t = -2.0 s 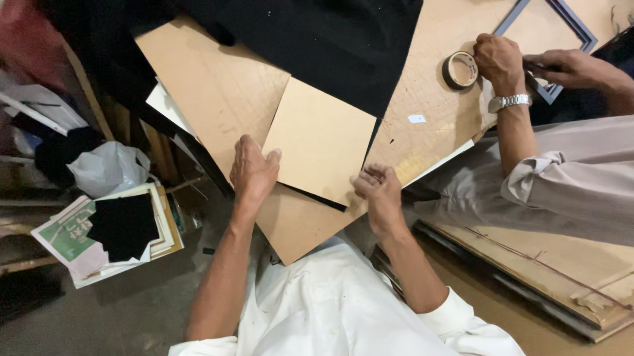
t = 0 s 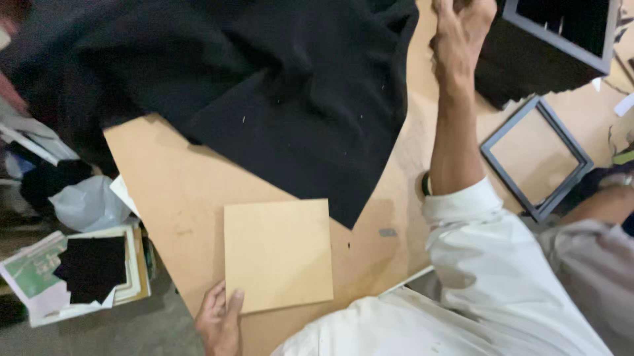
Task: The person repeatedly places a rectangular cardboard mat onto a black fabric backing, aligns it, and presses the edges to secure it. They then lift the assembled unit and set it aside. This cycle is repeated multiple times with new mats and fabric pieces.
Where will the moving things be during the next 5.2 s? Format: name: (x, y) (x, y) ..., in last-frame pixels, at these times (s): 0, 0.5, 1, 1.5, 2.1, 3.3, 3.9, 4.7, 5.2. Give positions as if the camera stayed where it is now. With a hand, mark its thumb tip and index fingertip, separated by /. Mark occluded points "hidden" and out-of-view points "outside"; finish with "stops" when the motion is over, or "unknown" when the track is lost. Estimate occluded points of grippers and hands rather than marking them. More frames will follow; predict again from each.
square tan cardboard mat: (278, 255) (277, 267) (297, 274) (295, 325) stops
large black fabric sheet: (258, 84) (258, 84) (258, 84) (261, 77) (287, 76) (257, 138) (242, 181) (245, 207) (211, 109)
left hand: (239, 293)/(229, 281) (247, 299)/(237, 274) (265, 306)/(253, 294) (195, 228)/(173, 212) (209, 161)/(146, 118) (157, 296)/(147, 293) outside (42, 355)/(28, 350) outside
right hand: outside (360, 202)/(390, 181) (371, 169)/(409, 156) (466, 124)/(503, 76) (564, 117)/(592, 96) (567, 75)/(575, 69) (563, 133)/(579, 113) (535, 205)/(550, 185) (445, 18)/outside

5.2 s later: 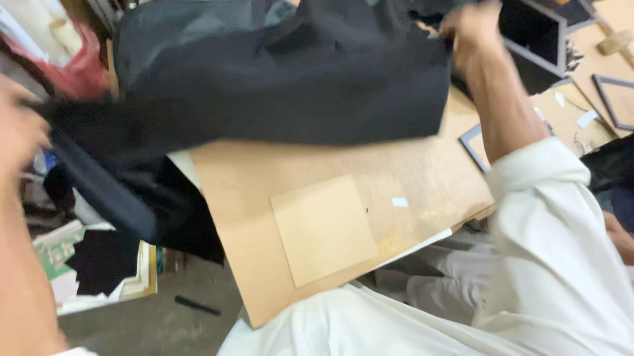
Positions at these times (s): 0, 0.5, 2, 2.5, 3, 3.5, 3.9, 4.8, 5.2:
square tan cardboard mat: (324, 229) (324, 229) (324, 229) (324, 229) (324, 229) (324, 229) (324, 229) (324, 229) (292, 295)
large black fabric sheet: (267, 89) (234, 153) (283, 142) (277, 155) (270, 171) stops
small metal cutting blade: (399, 202) (399, 202) (399, 202) (399, 202) (399, 202) hidden hidden (369, 269) (353, 295)
left hand: (58, 103)/(58, 79) (97, 238)/(86, 217) (249, 97)/(218, 59) (228, 80)/(205, 55) (241, 141)/(228, 114) (295, 236)/(286, 209) (296, 304)/(285, 287) (314, 308)/(286, 276) (243, 328)/(244, 312)
right hand: (449, 27)/(447, 13) (434, 155)/(436, 140) (370, 99)/(388, 91) unknown

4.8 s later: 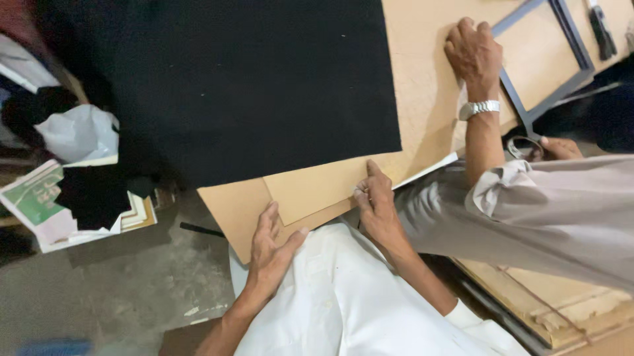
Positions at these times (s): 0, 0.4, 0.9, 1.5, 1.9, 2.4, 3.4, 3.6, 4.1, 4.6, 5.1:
square tan cardboard mat: (317, 189) (279, 223) (280, 157) (337, 96) (338, 102) stops
small metal cutting blade: (362, 191) (345, 217) (383, 197) (401, 136) (403, 136) (404, 143) (401, 143) (400, 143) (401, 142) (426, 145) (429, 125)
left hand: (305, 232)/(275, 202) (237, 253)/(237, 238) (236, 213)/(229, 191) (298, 133)/(286, 119) (300, 133)/(291, 121) (303, 136)/(293, 128) (301, 133)/(293, 125) (302, 135)/(291, 126) (304, 135)/(294, 126) (294, 124)/(287, 113) (357, 120)/(338, 83)
right hand: (358, 193)/(359, 185) (352, 221)/(351, 224) (384, 203)/(381, 200) (398, 140)/(399, 140) (399, 140)/(398, 139) (401, 147)/(400, 144) (396, 147)/(397, 146) (396, 147)/(396, 145) (398, 146)/(397, 145) (419, 144)/(420, 142) (426, 132)/(429, 125)

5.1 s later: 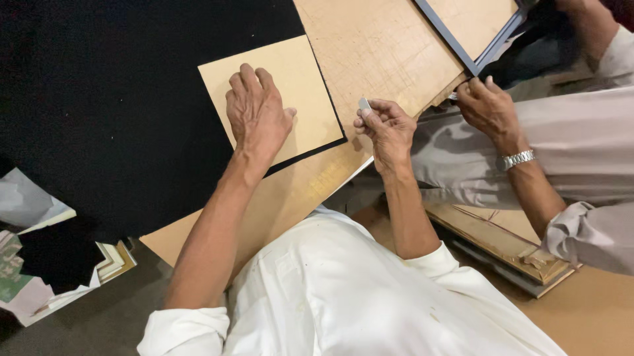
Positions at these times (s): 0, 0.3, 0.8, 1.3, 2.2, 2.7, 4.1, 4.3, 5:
small metal cutting blade: (365, 105) (365, 92) (365, 67) (224, 36) (274, 35) (256, 29) (190, 57) (189, 56) (211, 59)
left hand: (293, 115)/(261, 82) (295, 120)/(254, 79) (294, 121)/(258, 79) (303, 119)/(252, 68) (303, 123)/(246, 77) (303, 121)/(243, 72) (298, 126)/(249, 77) (296, 126)/(247, 77) (292, 121)/(242, 75)
right hand: (367, 111)/(368, 103) (368, 95)/(368, 88) (369, 72)/(366, 67) (237, 33)/(228, 31) (282, 45)/(277, 42) (267, 33)/(264, 29) (202, 56)/(190, 56) (206, 55)/(196, 57) (229, 53)/(225, 52)

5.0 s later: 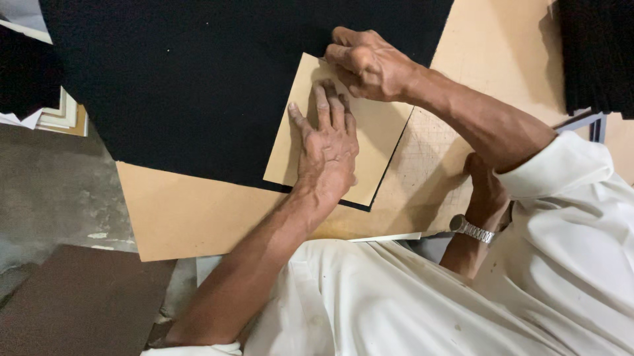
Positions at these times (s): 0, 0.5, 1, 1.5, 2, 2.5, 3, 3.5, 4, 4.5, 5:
square tan cardboard mat: (339, 131) (339, 131) (339, 131) (339, 131) (339, 131) (339, 131) (339, 131) (339, 131) (339, 131) (344, 137) (203, 27)
small metal cutting blade: (323, 59) (425, 107) (393, 95) (362, 84) (332, 73) (341, 72) (318, 113) (290, 160) (257, 215) stops
left hand: (345, 171)/(339, 99) (354, 182)/(346, 99) (323, 149)/(344, 98) (323, 140)/(365, 106) (352, 156)/(390, 125) (362, 158)/(396, 129) (354, 161)/(383, 133) (353, 156)/(377, 130) (304, 132)/(290, 106) (307, 144)/(288, 121) (160, 87)/(167, 76)
right hand: (343, 68)/(341, 65) (437, 116)/(432, 113) (347, 274)/(342, 265) (289, 103)/(296, 76) (501, 186)/(502, 147) (491, 181)/(493, 148) (289, 100)/(310, 83) (271, 232)/(282, 225) (359, 217)/(374, 206) (377, 173)/(394, 163) (372, 143)/(407, 135)

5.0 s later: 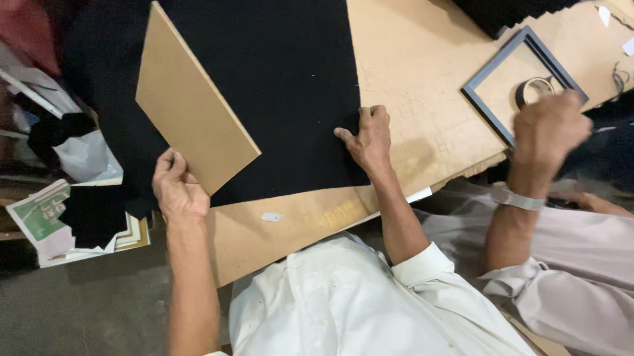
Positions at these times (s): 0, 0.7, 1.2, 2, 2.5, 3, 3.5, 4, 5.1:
square tan cardboard mat: (192, 104) (204, 154) (203, 153) (126, 165) (154, 191) (216, 201) (270, 119) (275, 115) (277, 113)
large black fabric sheet: (238, 69) (238, 69) (238, 69) (206, 77) (207, 78) (221, 79) (173, 50) stops
small black fabric square: (312, 146) (369, 37) hidden hidden hidden hidden hidden hidden hidden
left hand: (177, 151)/(179, 143) (187, 173)/(189, 164) (189, 172)/(189, 166) (116, 197)/(118, 190) (153, 201)/(162, 192) (184, 206)/(187, 197) (233, 143)/(226, 133) (246, 144)/(233, 128) (248, 165)/(237, 142)
right hand: (340, 130)/(362, 112) outside unknown

